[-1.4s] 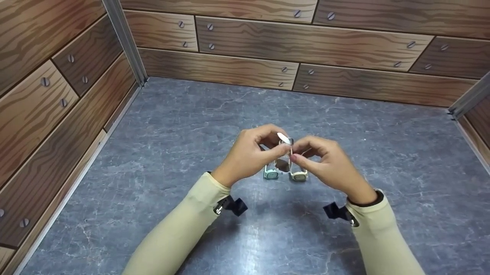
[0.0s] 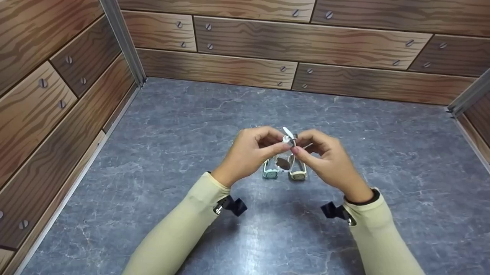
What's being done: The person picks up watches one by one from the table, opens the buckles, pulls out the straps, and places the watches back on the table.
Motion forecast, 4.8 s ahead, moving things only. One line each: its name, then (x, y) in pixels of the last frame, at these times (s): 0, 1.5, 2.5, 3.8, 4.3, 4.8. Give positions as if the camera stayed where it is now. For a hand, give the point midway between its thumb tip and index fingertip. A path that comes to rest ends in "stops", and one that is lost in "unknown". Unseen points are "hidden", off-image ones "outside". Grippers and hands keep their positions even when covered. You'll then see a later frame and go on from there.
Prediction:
white watch: (285, 154) (283, 151) (281, 153) (256, 159) (244, 165) (240, 167)
left hand: (294, 149) (284, 136) (282, 136) (263, 144) (248, 156) (244, 149)
right hand: (298, 151) (306, 145) (304, 144) (273, 149) (264, 156) (283, 148)

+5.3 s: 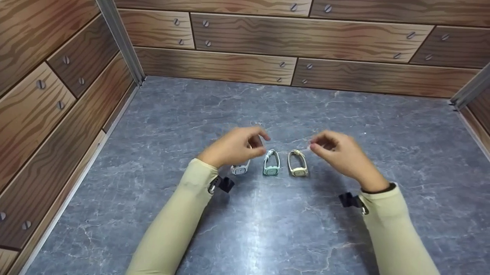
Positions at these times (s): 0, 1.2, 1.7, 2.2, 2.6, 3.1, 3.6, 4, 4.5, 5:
mint green watch: (271, 165) (273, 166) (279, 166) (298, 157) (302, 161) (294, 151) (292, 155) stops
left hand: (274, 150) (274, 176) (280, 173) (295, 170) (300, 165) (298, 156) (300, 158) stops
right hand: (314, 149) (305, 165) (305, 162) (309, 144) (311, 147) (307, 148) (303, 158) (302, 160) stops

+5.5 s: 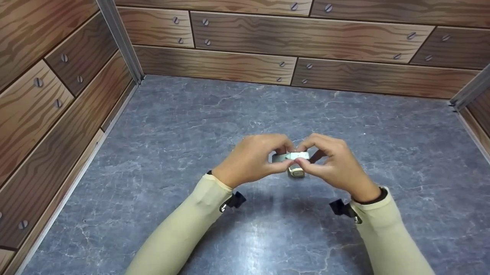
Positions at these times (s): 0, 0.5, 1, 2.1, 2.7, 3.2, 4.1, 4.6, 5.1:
mint green watch: (291, 157) (291, 156) (289, 156) (293, 155) (293, 155) (289, 147) (292, 158) (290, 161) (288, 168)
left hand: (298, 161) (299, 159) (297, 160) (296, 158) (294, 158) (287, 151) (303, 162) (302, 165) (301, 168)
right hand: (302, 162) (303, 160) (301, 160) (307, 159) (303, 160) (309, 149) (307, 161) (304, 165) (304, 169)

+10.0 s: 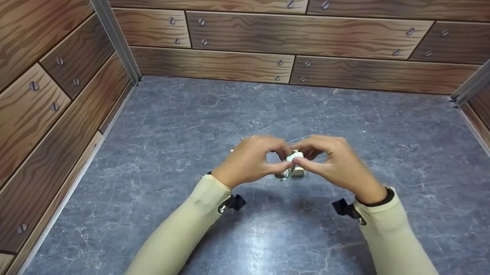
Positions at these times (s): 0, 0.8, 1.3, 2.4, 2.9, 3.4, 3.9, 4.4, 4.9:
left hand: (297, 165) (297, 163) (295, 161) (297, 161) (292, 156) (292, 165) stops
right hand: (298, 160) (303, 156) (309, 153) (311, 151) (308, 153) (303, 160) stops

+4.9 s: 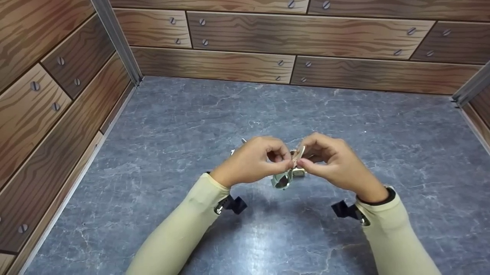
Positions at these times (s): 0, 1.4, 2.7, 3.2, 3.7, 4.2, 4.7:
mint green watch: (285, 174) (287, 175) (286, 176) (289, 169) (290, 168) (285, 165) (285, 154)
left hand: (296, 168) (294, 166) (294, 167) (296, 160) (303, 163) (300, 156) (298, 145)
right hand: (303, 162) (304, 160) (306, 160) (308, 156) (313, 149) (304, 143) (297, 152)

